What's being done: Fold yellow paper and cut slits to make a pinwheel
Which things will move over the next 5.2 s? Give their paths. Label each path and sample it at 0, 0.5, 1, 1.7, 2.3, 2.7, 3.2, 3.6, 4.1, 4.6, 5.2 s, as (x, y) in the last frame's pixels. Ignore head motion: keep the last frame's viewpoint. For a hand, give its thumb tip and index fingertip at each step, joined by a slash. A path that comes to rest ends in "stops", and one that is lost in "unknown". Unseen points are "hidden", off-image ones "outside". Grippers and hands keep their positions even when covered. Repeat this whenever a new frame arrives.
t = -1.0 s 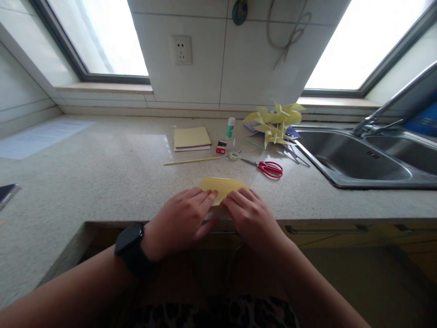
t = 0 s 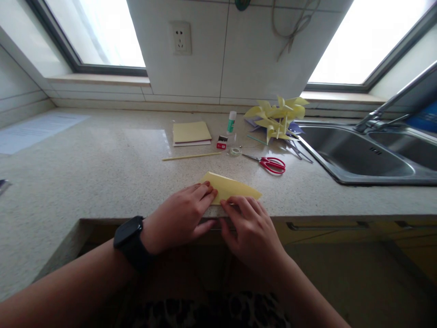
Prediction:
yellow paper sheet: (225, 189) (225, 188) (223, 186) (219, 183) (218, 180) (221, 183) (222, 177) (222, 175) (223, 178) (222, 178) (222, 175)
left hand: (215, 222)/(218, 194) (211, 222)/(219, 194) (209, 222)/(219, 194) (211, 222)/(221, 198) (220, 218)/(221, 193) (220, 221)/(222, 192) (222, 218)/(222, 185) stops
right hand: (225, 220)/(221, 205) (215, 225)/(221, 197) (212, 226)/(221, 189) (217, 227)/(221, 185) (221, 224)/(221, 184) (226, 223)/(226, 189) (223, 222)/(224, 181) (220, 221)/(224, 177) (224, 220)/(227, 185) (224, 220)/(225, 186) (222, 219)/(226, 182)

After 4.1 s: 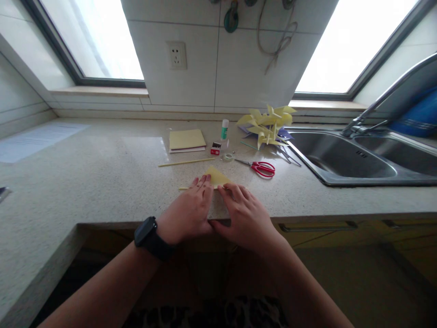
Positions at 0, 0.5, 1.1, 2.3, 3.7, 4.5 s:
yellow paper sheet: (215, 181) (214, 182) (214, 179) (216, 206) (217, 200) (216, 198)
left hand: (211, 218)/(217, 187) (209, 217)/(215, 189) (210, 216)/(214, 186) (209, 223)/(216, 214) (213, 226)/(211, 188) (205, 222)/(212, 184)
right hand: (216, 221)/(219, 188) (216, 221)/(217, 189) (214, 220)/(218, 186) (225, 219)/(223, 215) (223, 225)/(224, 186) (227, 232)/(222, 198)

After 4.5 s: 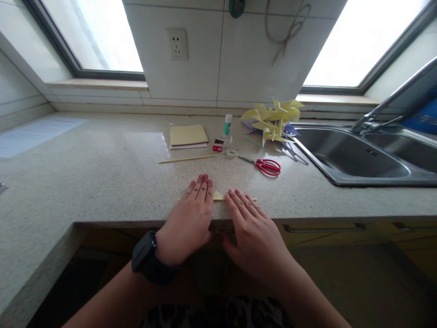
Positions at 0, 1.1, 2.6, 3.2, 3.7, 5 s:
yellow paper sheet: (218, 198) (216, 194) hidden (217, 157) (208, 157) (207, 156)
left hand: (206, 222)/(214, 182) (210, 227)/(210, 188) (221, 180)/(220, 188) (221, 163)/(219, 167) (215, 161)/(211, 164) (213, 157)/(211, 162)
right hand: (230, 233)/(225, 198) (223, 222)/(225, 188) (226, 177)/(225, 181) (222, 154)/(223, 155) (208, 158)/(209, 160) (209, 156)/(211, 160)

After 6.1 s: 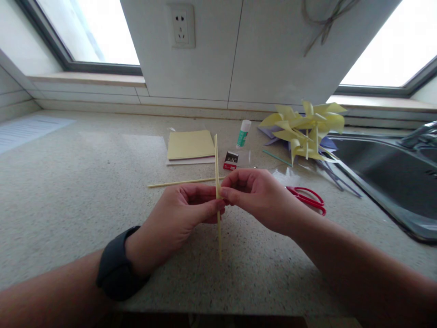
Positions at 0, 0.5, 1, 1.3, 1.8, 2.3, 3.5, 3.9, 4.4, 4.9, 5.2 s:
yellow paper sheet: (218, 194) (217, 194) (213, 192) (213, 192) (213, 193) (214, 194) (213, 193) (220, 201) (216, 197) (211, 189) (218, 198)
clear tape roll: hidden hidden (249, 175) (249, 177) (228, 188) (228, 195) (228, 193) (233, 202) (233, 206) (237, 186) (234, 189)
left hand: (230, 203)/(230, 198) (227, 197)/(228, 198) (225, 198)/(223, 197) (225, 198)/(222, 196) (223, 202)/(221, 199) (223, 202)/(226, 199) (223, 203)/(226, 202) (228, 214)/(233, 209) (228, 208)/(233, 216) (220, 198)/(222, 193) (227, 211)/(231, 211)
right hand: (218, 192)/(219, 195) (216, 191)/(225, 189) (251, 179)/(251, 174) (247, 182)/(249, 182) (234, 189)/(233, 187) (232, 202)/(241, 193) (238, 194)/(229, 194) (242, 204)/(241, 213) (243, 212)/(237, 219) (243, 196)/(242, 205) (231, 200)/(238, 204)

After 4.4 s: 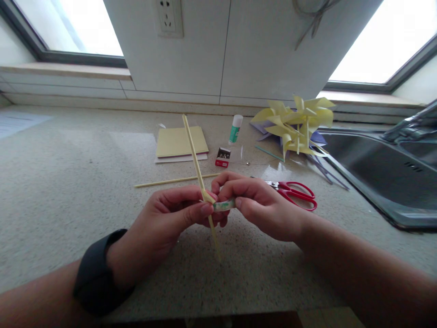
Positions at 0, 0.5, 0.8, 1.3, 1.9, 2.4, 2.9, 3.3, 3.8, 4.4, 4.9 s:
yellow paper sheet: (205, 195) (200, 187) (207, 196) (210, 200) (213, 205) (207, 198) (206, 197) (208, 200) (210, 203) (201, 192) (205, 201)
clear tape roll: (224, 203) (228, 182) (225, 186) (225, 200) (228, 210) (228, 203) (227, 203) (227, 194) (229, 207) (223, 200) (223, 206)
left hand: (218, 206)/(223, 215) (209, 196)/(211, 191) (217, 209)/(221, 210) (219, 212)/(229, 213) (220, 217)/(231, 215) (216, 209)/(228, 214) (217, 208)/(225, 210) (216, 208)/(222, 210) (217, 215)/(224, 211) (211, 203)/(216, 199) (215, 214)/(222, 208)
right hand: (235, 210)/(227, 217) (234, 192)/(233, 202) (222, 197)/(230, 201) (230, 204)/(221, 219) (234, 216)/(234, 234) (240, 212)/(233, 228) (240, 212)/(232, 223) (233, 201)/(237, 212) (240, 213)/(241, 224) (233, 207)/(227, 214) (221, 216)/(229, 219)

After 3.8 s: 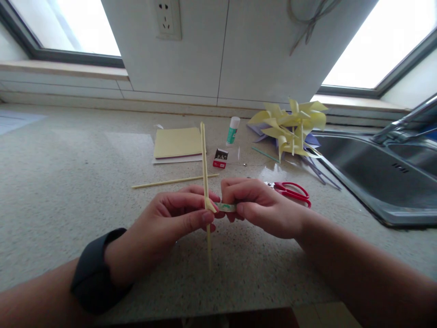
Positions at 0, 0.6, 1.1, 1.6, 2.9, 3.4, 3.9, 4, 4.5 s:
yellow paper sheet: (208, 203) (199, 193) (203, 201) (206, 204) (200, 200) (199, 199) (199, 199) (198, 197) (196, 196)
clear tape roll: (226, 207) (220, 200) (220, 207) (224, 211) (219, 210) (219, 210) (217, 211) (216, 210) (222, 181)
left hand: (215, 215)/(221, 212) (209, 204)/(214, 199) (213, 214)/(220, 208) (215, 217)/(218, 213) (209, 210)/(216, 205) (208, 210)/(213, 207) (208, 209)/(213, 204) (207, 208)/(210, 203) (204, 202)/(208, 207)
right hand: (236, 213)/(238, 224) (230, 207)/(224, 214) (218, 216)/(227, 219) (228, 217)/(230, 222) (233, 211)/(217, 217) (230, 212)/(216, 218) (226, 215)/(217, 219) (224, 213)/(214, 218) (222, 193)/(217, 191)

